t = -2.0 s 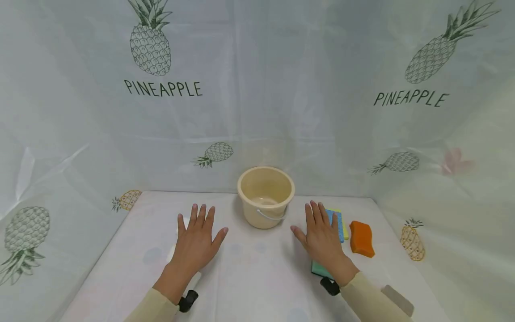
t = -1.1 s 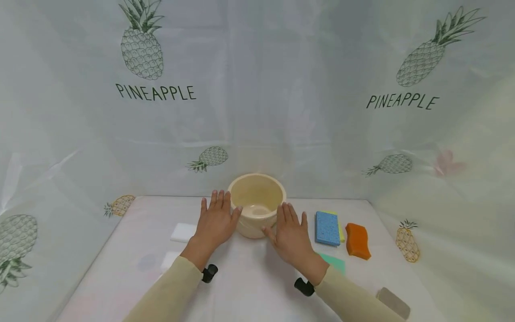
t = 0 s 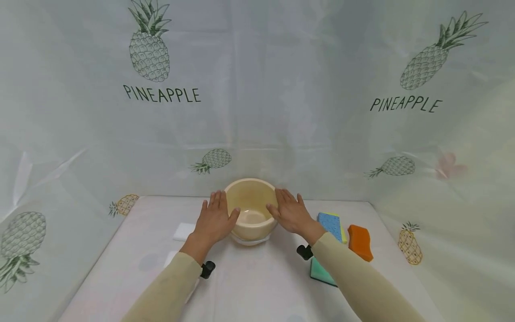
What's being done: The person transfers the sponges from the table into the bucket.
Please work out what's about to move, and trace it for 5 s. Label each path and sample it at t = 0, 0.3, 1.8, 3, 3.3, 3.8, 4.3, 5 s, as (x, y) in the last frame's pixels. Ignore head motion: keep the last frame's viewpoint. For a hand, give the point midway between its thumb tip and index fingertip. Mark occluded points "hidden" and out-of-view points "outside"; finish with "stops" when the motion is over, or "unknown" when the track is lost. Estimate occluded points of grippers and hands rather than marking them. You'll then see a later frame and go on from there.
beige plastic bucket: (251, 210) (253, 211) (256, 217) (251, 252) stops
left hand: (229, 201) (232, 202) (235, 204) (225, 241) (222, 238) stops
right hand: (273, 198) (276, 201) (276, 203) (276, 235) (275, 236) (275, 235) (319, 223) (329, 236)

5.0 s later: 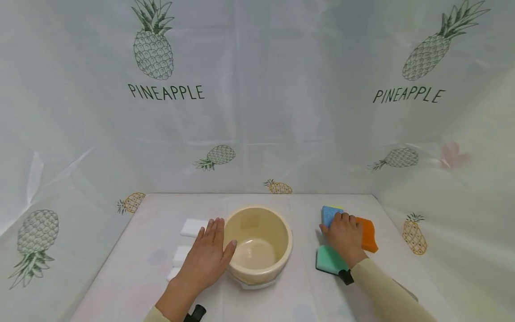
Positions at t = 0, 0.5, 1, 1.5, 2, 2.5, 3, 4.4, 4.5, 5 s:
blue sponge: (332, 218) (331, 219) (323, 217) (307, 216) (304, 206) (282, 199) (258, 220) (254, 256) stops
right hand: (334, 230) (337, 236) (335, 233) (322, 221) (317, 209) (297, 203) (270, 223) (264, 227) (272, 218) (324, 207)

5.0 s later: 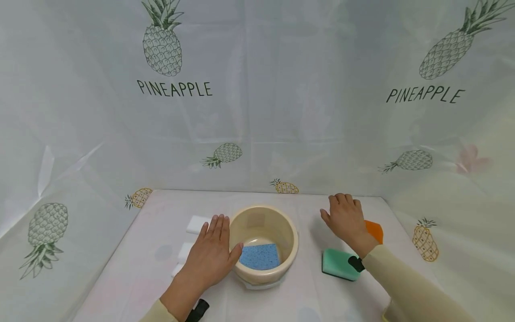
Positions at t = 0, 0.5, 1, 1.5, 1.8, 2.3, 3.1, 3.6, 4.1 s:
yellow sponge: (343, 221) (343, 221) (343, 221) (341, 218) (341, 217) (330, 216) (309, 205) (302, 195) (270, 216)
right hand: (332, 209) (358, 216) (351, 229) (351, 234) (351, 235) (345, 229) (324, 210) (318, 201) (283, 221)

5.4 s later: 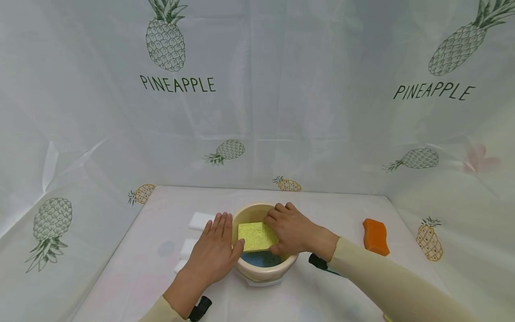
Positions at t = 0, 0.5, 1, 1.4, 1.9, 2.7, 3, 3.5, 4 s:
yellow sponge: (258, 236) (263, 251) stops
green scouring sponge: (337, 261) (337, 261) (337, 261) (337, 261) (337, 261) (337, 259) (337, 254) (330, 238) (319, 213)
right hand: (268, 239) (270, 234) (285, 219) (310, 215) (337, 237) (346, 265) (346, 259) (338, 242) (328, 217)

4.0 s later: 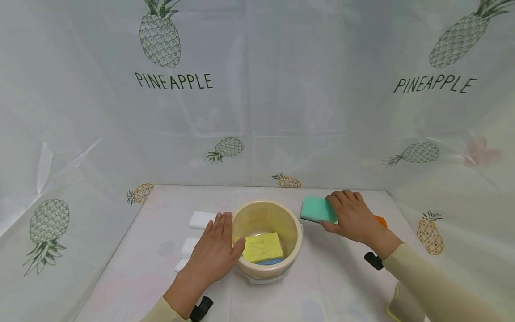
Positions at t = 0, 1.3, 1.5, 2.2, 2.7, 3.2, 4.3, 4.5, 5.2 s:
green scouring sponge: (319, 210) (259, 226) (258, 228) (260, 239) stops
right hand: (329, 214) (265, 229) (265, 231) (266, 226) (278, 217) (302, 216) (409, 280) (417, 293) (408, 294)

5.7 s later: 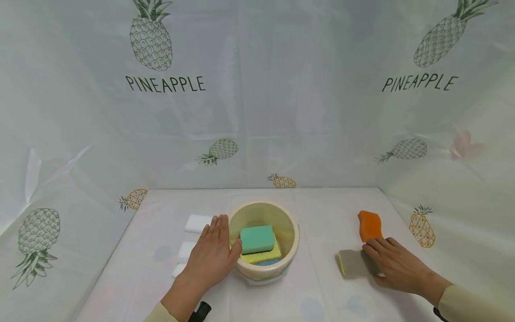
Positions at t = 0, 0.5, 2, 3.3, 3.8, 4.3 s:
gray and yellow sponge: (356, 263) (334, 236) (308, 206) (258, 224) (256, 227) (255, 242)
right hand: (374, 266) (351, 241) (323, 211) (270, 227) (266, 229) (268, 231)

